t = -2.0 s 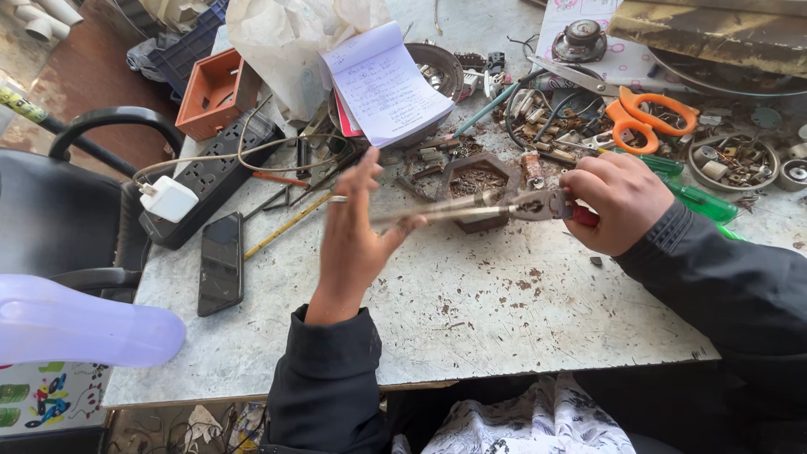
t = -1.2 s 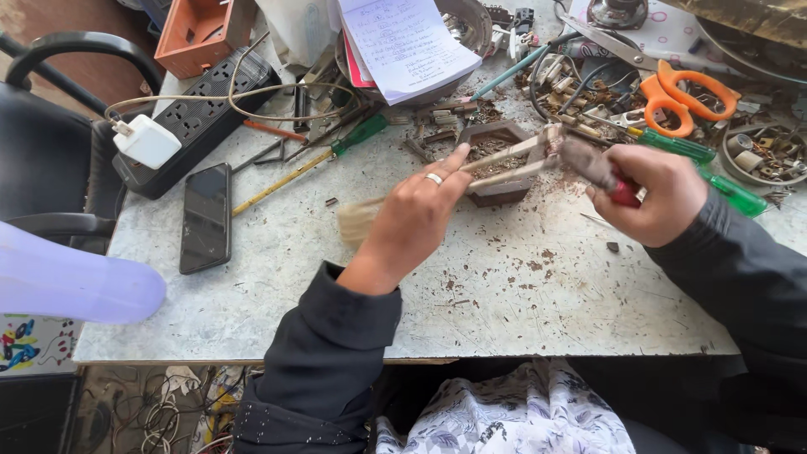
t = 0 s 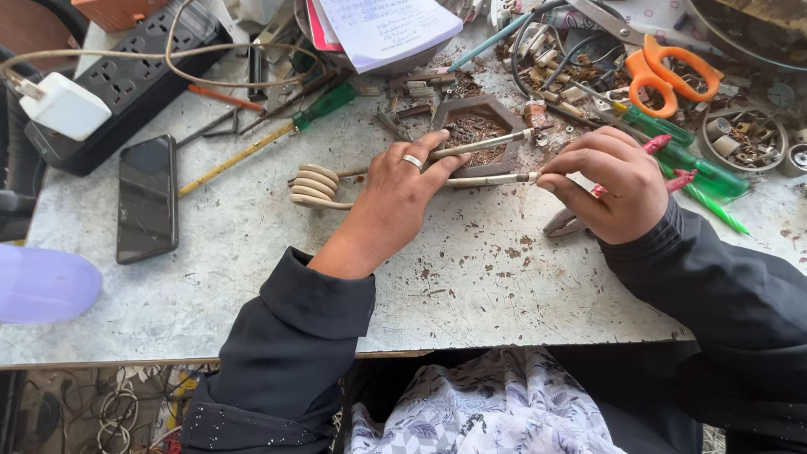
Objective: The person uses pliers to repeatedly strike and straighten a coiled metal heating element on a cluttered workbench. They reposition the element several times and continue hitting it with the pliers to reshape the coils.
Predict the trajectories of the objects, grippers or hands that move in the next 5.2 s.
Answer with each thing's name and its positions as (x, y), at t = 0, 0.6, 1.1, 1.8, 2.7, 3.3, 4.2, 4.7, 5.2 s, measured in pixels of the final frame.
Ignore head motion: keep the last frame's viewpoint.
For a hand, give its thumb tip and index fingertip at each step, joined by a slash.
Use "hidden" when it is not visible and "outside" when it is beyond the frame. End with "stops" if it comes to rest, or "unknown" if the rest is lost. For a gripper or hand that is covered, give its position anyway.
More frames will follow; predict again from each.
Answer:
coiled metal heating element: (410, 174) (412, 177) (414, 172) (413, 168) (415, 169) (426, 168) (430, 175) (418, 152) (433, 151)
red-handled pliers: (608, 195) (608, 195) (608, 195) (608, 195) (608, 195) (608, 195) (718, 96) (602, 174) (576, 185)
left hand: (420, 183)/(458, 156) (421, 184)/(461, 158) (456, 189)/(458, 169) (455, 190)/(462, 171) (457, 192)/(459, 173) (461, 190)/(459, 166) (437, 187)/(417, 172) (423, 161)/(396, 160) (431, 163)/(414, 161)
right hand: (539, 187)/(547, 170) (546, 182)/(553, 169) (546, 185)/(554, 163) (547, 180)/(549, 163) (544, 206)/(545, 168) (645, 159)/(628, 146) (685, 116)/(686, 102) (588, 202)/(570, 186) (563, 195)/(539, 184)

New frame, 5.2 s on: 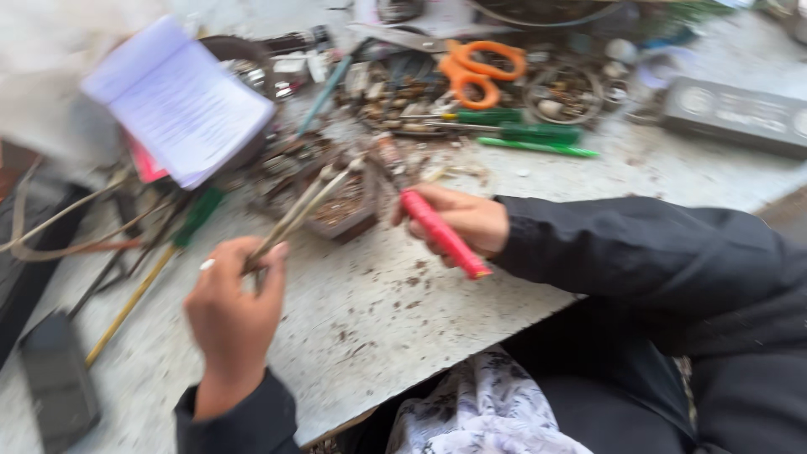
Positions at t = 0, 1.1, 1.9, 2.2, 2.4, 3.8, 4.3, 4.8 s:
coiled metal heating element: (277, 236) (326, 237) (273, 239) (283, 231) (288, 242) (286, 249) (282, 271) (296, 238)
red-handled pliers: (422, 212) (435, 208) (431, 205) (446, 204) (441, 199) (447, 208) (441, 227) (441, 219)
left hand: (281, 247)/(262, 252) (313, 256)/(312, 235) (278, 246)/(267, 228) (285, 245)/(274, 229) (290, 249)/(283, 231) (295, 250)/(271, 258) (306, 271)/(281, 224) (302, 241)/(301, 224)
right hand: (413, 226)/(397, 219) (424, 198)/(395, 190) (445, 233)/(397, 193) (457, 222)/(405, 193) (448, 233)/(401, 195) (456, 238)/(424, 204) (444, 242)/(423, 211) (453, 225)/(432, 197)

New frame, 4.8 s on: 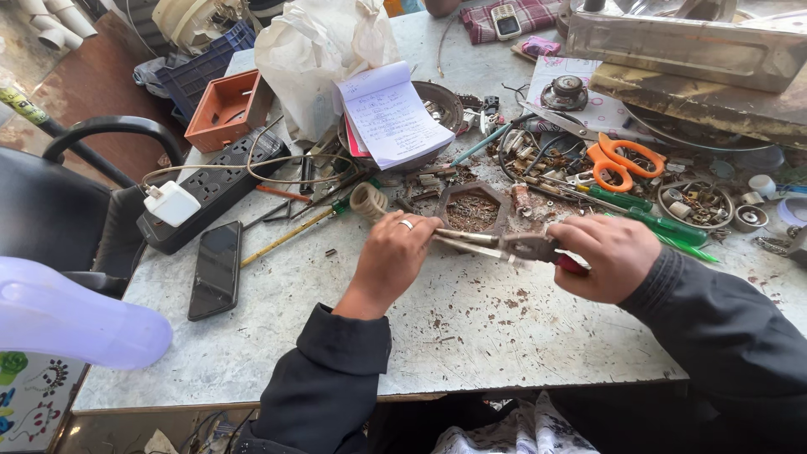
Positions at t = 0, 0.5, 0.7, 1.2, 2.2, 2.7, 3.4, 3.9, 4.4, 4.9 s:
coiled metal heating element: (431, 231) (433, 244) (426, 245) (421, 244) (435, 265) (436, 263) (432, 263) (433, 261) (424, 259) (420, 258)
red-handled pliers: (557, 253) (585, 209) (569, 227) (575, 228) (579, 230) (579, 230) (579, 230) (579, 230) (573, 239) (584, 220)
left hand: (435, 235)/(439, 222) (445, 249)/(447, 236) (443, 246)/(436, 236) (442, 242)/(420, 239) (463, 262)/(441, 258) (461, 263)/(443, 258) (463, 263)/(442, 258) (461, 259)/(442, 257) (455, 251)/(426, 256) (449, 252)/(421, 255)
right hand: (564, 263)/(556, 233) (577, 208)/(556, 207) (578, 241)/(556, 209) (585, 239)/(568, 211) (533, 254)/(537, 244) (538, 255)/(538, 242) (533, 255)/(536, 242) (543, 246)/(539, 237) (582, 240)/(572, 224) (596, 224)/(589, 206)

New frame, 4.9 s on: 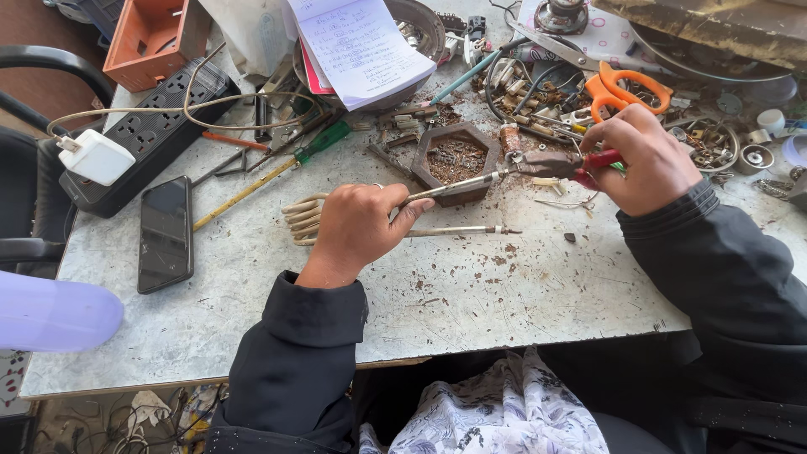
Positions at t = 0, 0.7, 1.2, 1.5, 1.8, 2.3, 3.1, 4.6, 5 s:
coiled metal heating element: (397, 214) (394, 219) (392, 219) (392, 221) (391, 222) (386, 224) (407, 240) (434, 285) (438, 287)
red-handled pliers: (583, 165) (583, 168) (574, 173) (571, 179) (568, 181) (560, 190) (601, 255) (624, 432) (648, 279)
left hand: (430, 207)/(399, 210) (431, 208)/(397, 215) (432, 209)/(401, 216) (433, 211)/(403, 215) (434, 211)/(403, 217) (429, 216)/(396, 220) (455, 245)/(414, 233) (498, 326)/(488, 307) (499, 330)/(489, 310)
right hand: (594, 169)/(588, 148) (592, 173)/(584, 140) (594, 175)/(572, 137) (593, 177)/(567, 142) (585, 178)/(560, 152) (556, 203)/(556, 184) (585, 268)/(593, 234) (601, 435)/(601, 385) (628, 278)/(638, 255)

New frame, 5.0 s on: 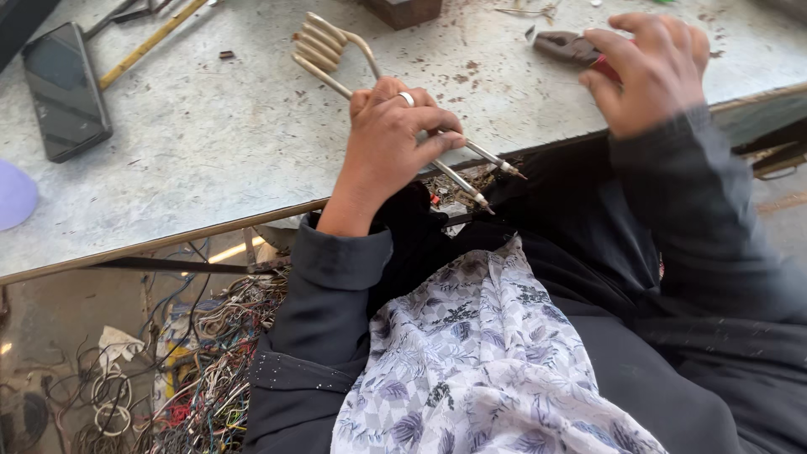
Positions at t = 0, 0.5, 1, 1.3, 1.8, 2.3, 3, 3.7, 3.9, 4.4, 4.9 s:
coiled metal heating element: (401, 115) (400, 118) (396, 119) (405, 124) (406, 135) (465, 227) (465, 244) (466, 236) (463, 231) (475, 232) (460, 228)
red-handled pliers: (603, 57) (611, 55) (611, 55) (611, 55) (621, 87) (621, 195) (567, 219) (556, 225) (558, 223) (573, 201) (566, 190)
left hand: (467, 145)/(455, 134) (467, 148)/(458, 134) (463, 150)/(453, 136) (463, 153)/(454, 138) (463, 147)/(457, 135) (487, 207)/(506, 169) (473, 225)/(491, 214) (472, 219)/(488, 206) (470, 216)/(483, 206) (504, 268)/(477, 196) (429, 281)/(410, 236)
right hand: (584, 76)/(593, 45) (520, 177)/(513, 181) (513, 179)/(505, 183) (573, 135)/(573, 131) (633, 87)/(633, 73) (617, 197)/(617, 171) (540, 246)/(541, 203) (558, 240)/(530, 204) (552, 269)/(532, 205) (556, 219)/(555, 174) (549, 205)/(555, 181)

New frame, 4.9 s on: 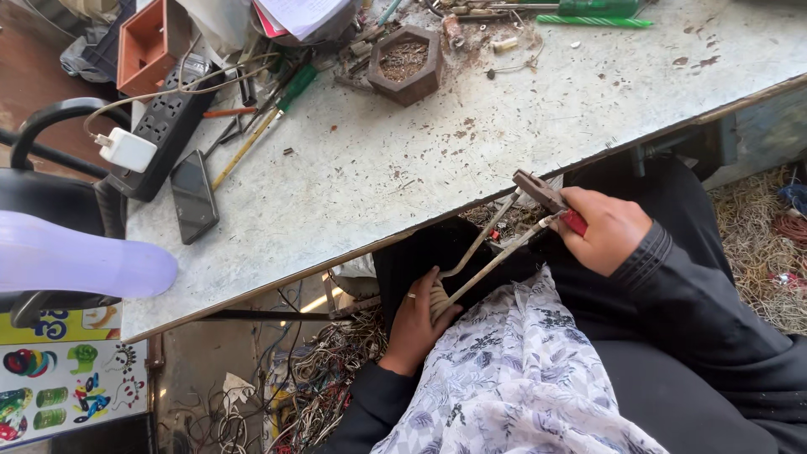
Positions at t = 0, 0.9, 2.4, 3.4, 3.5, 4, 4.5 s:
coiled metal heating element: (482, 256) (447, 225) (428, 264) (454, 234) (457, 235) (451, 250) (439, 252)
red-handled pliers: (562, 211) (615, 194) (595, 215) (627, 212) (635, 202) (619, 195) (602, 211)
left hand: (458, 309)/(434, 268) (354, 310)/(363, 270) (341, 310)/(324, 280) (374, 309)/(328, 255) (367, 311)/(350, 260) (392, 314)/(350, 262) (315, 308)/(323, 249)
right hand: (557, 226)/(560, 202) (585, 204)/(587, 183) (568, 221)/(564, 201) (585, 213)/(591, 195) (594, 206)/(599, 190) (585, 200)/(593, 179) (576, 214)/(577, 189)

